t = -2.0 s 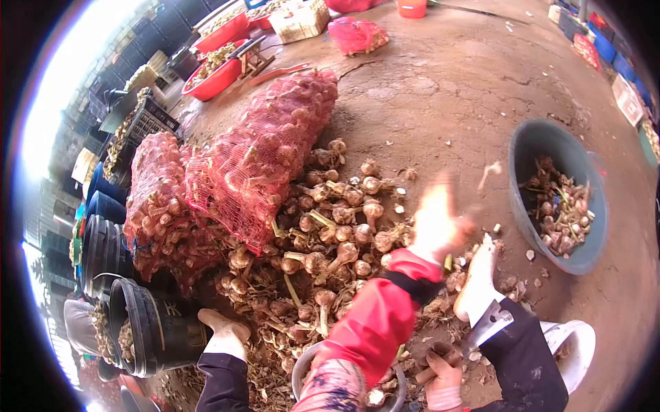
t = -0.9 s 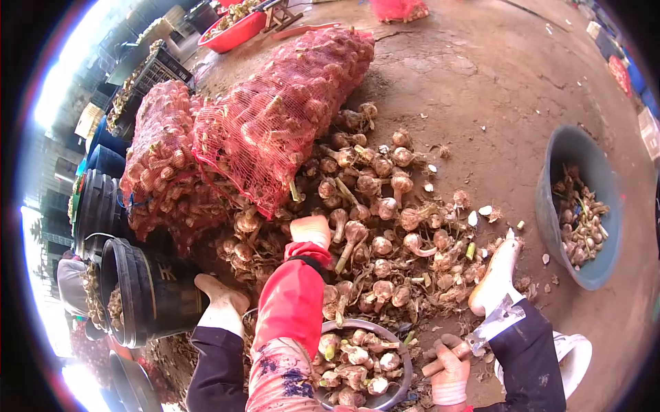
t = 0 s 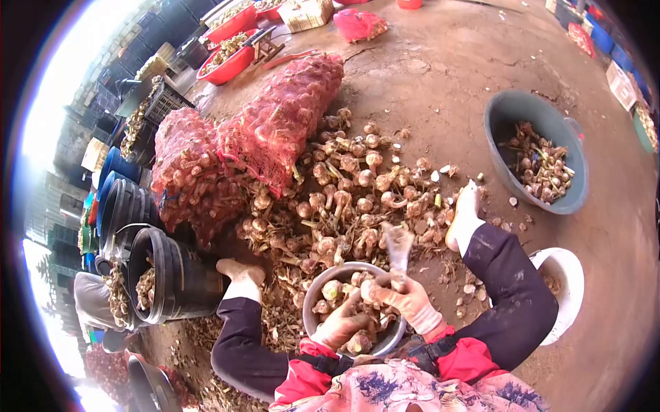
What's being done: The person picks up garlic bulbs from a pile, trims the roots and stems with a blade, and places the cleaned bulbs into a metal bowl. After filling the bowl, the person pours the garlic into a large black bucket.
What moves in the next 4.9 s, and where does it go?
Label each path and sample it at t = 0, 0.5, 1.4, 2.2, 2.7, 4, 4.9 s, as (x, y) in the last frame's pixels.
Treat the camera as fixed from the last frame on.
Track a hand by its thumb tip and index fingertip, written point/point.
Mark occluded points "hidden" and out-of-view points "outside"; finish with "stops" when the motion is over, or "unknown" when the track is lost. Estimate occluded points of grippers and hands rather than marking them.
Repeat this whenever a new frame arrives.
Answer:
wooden-handled trimming blade: (398, 257) (360, 335) hidden (421, 271) (414, 255) (400, 251) (422, 255)
round metal bowl: (355, 311) (355, 311) (355, 311) (355, 311) (355, 311) (355, 311) (370, 307)
garlic bulb: (368, 291) (332, 335) (342, 343) (322, 327) hidden hidden hidden
left hand: (368, 315)/(368, 289) (354, 350)/(338, 319) (364, 350)/(344, 318) (335, 337)/(331, 310) (247, 204)/(236, 207) (280, 256)/(265, 243) (295, 225)/(291, 215)
right hand: (378, 292)/(376, 281) (380, 332)/(372, 324) (388, 314)/(384, 309) (397, 297)/(398, 291) (387, 282)/(391, 275) (376, 271)/(379, 266) (395, 277)/(403, 267)

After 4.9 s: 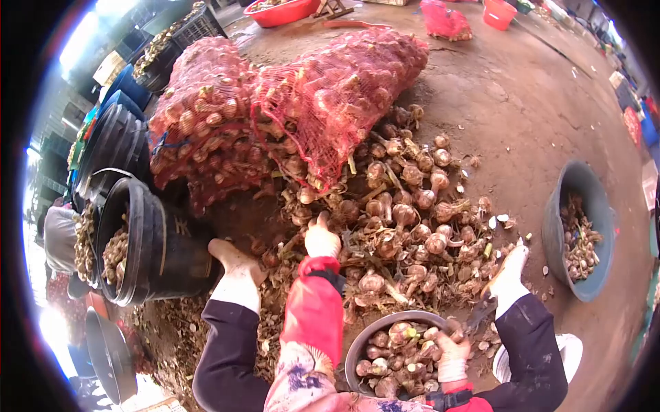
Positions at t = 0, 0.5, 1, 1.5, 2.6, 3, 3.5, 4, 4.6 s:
wooden-handled trimming blade: (474, 318) (465, 321) (461, 321) (476, 324) (425, 395) outside (350, 406) (424, 354) (420, 340)
garlic bulb: hidden (353, 261) (581, 399) hidden hidden hidden hidden hidden hidden
garlic bulb: hidden hidden (373, 287) hidden (359, 407) (342, 411) (348, 401) outside outside
left hand: (329, 233)/(327, 218) (331, 251)/(366, 263) (572, 409)/(583, 383) (381, 306)/(394, 284) outside/(369, 397) outside/(331, 391) outside/(343, 389) outside/(304, 396) outside/(373, 411)
right hand: (439, 333)/(449, 324) (430, 336)/(435, 326) (421, 344)/(425, 341) (443, 343)/(442, 336) outside/(393, 411) outside/(375, 411) (372, 397)/(371, 392) (405, 361)/(409, 354) (400, 353)/(404, 346)

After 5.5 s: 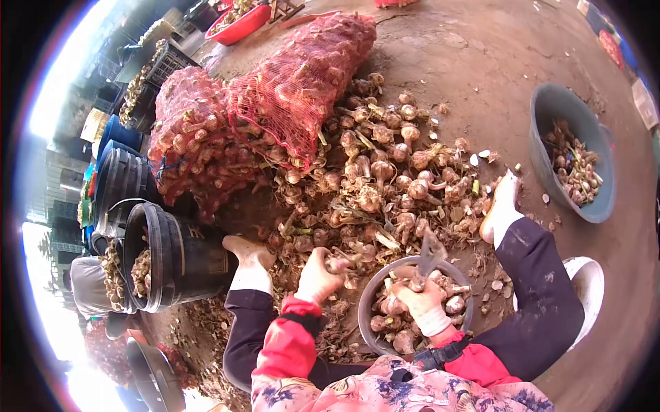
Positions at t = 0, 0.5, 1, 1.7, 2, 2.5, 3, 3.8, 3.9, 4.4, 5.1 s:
wooden-handled trimming blade: (427, 262) (403, 295) (356, 346) (365, 337) (415, 280) (429, 256) (362, 325) (402, 312) (377, 327) (444, 255) (385, 296)
garlic bulb: (336, 264) (357, 322) (357, 336) (314, 340) (354, 351) hidden hidden hidden hidden hidden hidden
garlic bulb: hidden hidden hidden hidden hidden hidden (350, 312) (326, 340) (328, 339) (398, 331) hidden
left hand: (346, 271)/(329, 255) (375, 338)/(348, 301) (378, 347)/(350, 325) (319, 341)/(316, 338) (362, 354)/(370, 342) (349, 278)/(348, 274) (365, 329)/(347, 299) (336, 348)/(320, 324) (337, 344)/(325, 320) (388, 333)/(386, 309) (370, 299)/(346, 270)
right hand: (394, 289)/(395, 278) (382, 331)/(375, 316) (384, 338)/(378, 328) (378, 335)/(374, 328) (400, 295)/(403, 289) (403, 286)/(406, 282) (382, 322)/(378, 314) (395, 317)/(397, 310) (385, 333)/(385, 323) (416, 291)/(419, 287) (392, 304)/(393, 299)

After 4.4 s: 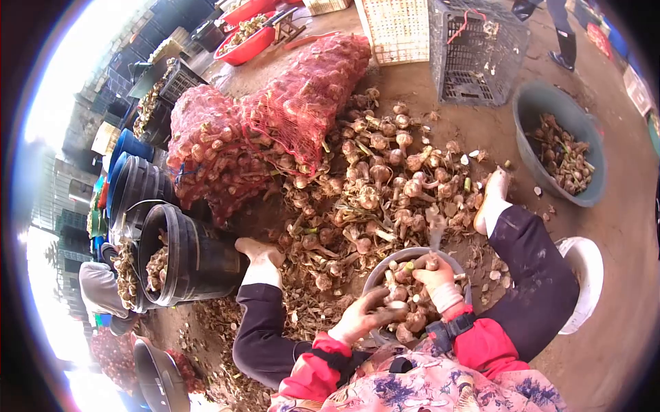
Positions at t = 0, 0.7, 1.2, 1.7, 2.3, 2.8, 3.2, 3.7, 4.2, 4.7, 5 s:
wooden-handled trimming blade: (435, 239) (383, 278) (362, 318) (378, 301) (366, 314) (418, 258) (368, 296) (476, 258) (445, 231) (111, 128) (138, 234)
round metal bowl: (417, 298) (417, 298) (417, 298) (417, 298) (417, 298) (417, 298) (417, 298) (416, 298) (386, 277) (107, 197) (128, 235)
garlic bulb: hidden (358, 269) (359, 303) (328, 307) (349, 309) (318, 313) (334, 302) hidden hidden hidden hidden
left hand: (386, 310)/(384, 289) (369, 280)/(347, 256) (379, 316)/(353, 297) (354, 326)/(324, 289) (371, 317)/(343, 297) (342, 320)/(307, 297) (341, 313)/(335, 290) (388, 298)/(376, 285) (332, 278)/(337, 277) (80, 241)/(88, 231) (117, 268)/(114, 262)
right hand: (412, 274)/(414, 269) (390, 285)/(391, 281) (384, 308)/(380, 301) (387, 303)/(384, 297) (386, 309)/(383, 302) (406, 266)/(411, 261) (382, 311)/(380, 303) (472, 272)/(474, 269) (435, 251)/(431, 241) (125, 174)/(124, 169) (144, 232)/(139, 227)

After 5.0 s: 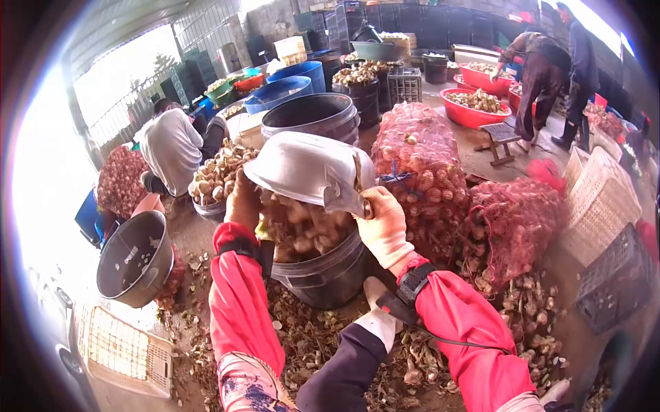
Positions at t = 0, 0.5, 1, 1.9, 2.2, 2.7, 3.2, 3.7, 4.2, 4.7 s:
wooden-handled trimming blade: (349, 198) (574, 234) hidden outside outside outside outside outside outside outside
round metal bowl: (309, 170) (478, 172) (527, 411) outside outside stops
garlic bulb: hidden hidden hidden (498, 365) outside outside outside outside outside outside
left hand: (255, 177)/(253, 164) (301, 247)/(285, 216) (428, 317)/(426, 299) (504, 384)/(505, 360) outside outside outside outside/(522, 408) outside (508, 370)/(507, 366)
right hand: (358, 205)/(361, 195) (520, 248)/(523, 254) outside outside outside outside outside outside outside outside

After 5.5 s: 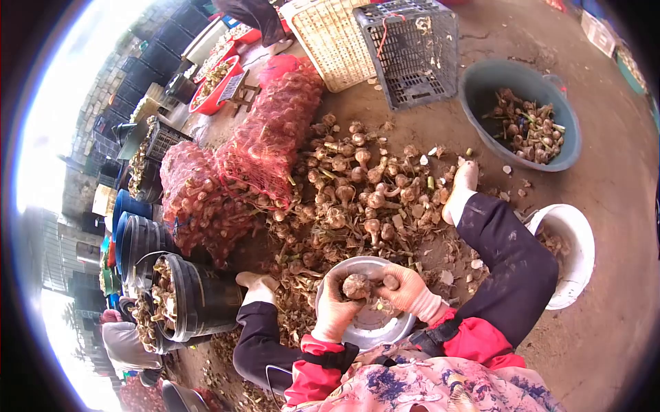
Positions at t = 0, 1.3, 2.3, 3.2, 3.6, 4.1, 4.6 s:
wooden-handled trimming blade: (384, 279) (368, 293) (404, 237) (415, 252) (367, 290) (431, 234) (433, 225)
garlic bulb: (357, 286) (336, 288) (374, 280) (374, 280) hidden hidden hidden
garlic bulb: hidden hidden (364, 235) (347, 297) (340, 285) (387, 276) (387, 276)
left hand: (369, 297)/(348, 269) (342, 290)/(345, 278) (369, 248)/(357, 224) (364, 311)/(343, 280) (344, 290)/(341, 271) (382, 263)/(372, 254) (384, 231)/(375, 212)
right hand: (375, 291)/(372, 279) (375, 296)/(374, 282) (391, 263)/(394, 257) (405, 261)/(406, 259) (379, 293)/(375, 284) (403, 253)/(408, 248) (399, 244)/(403, 237)

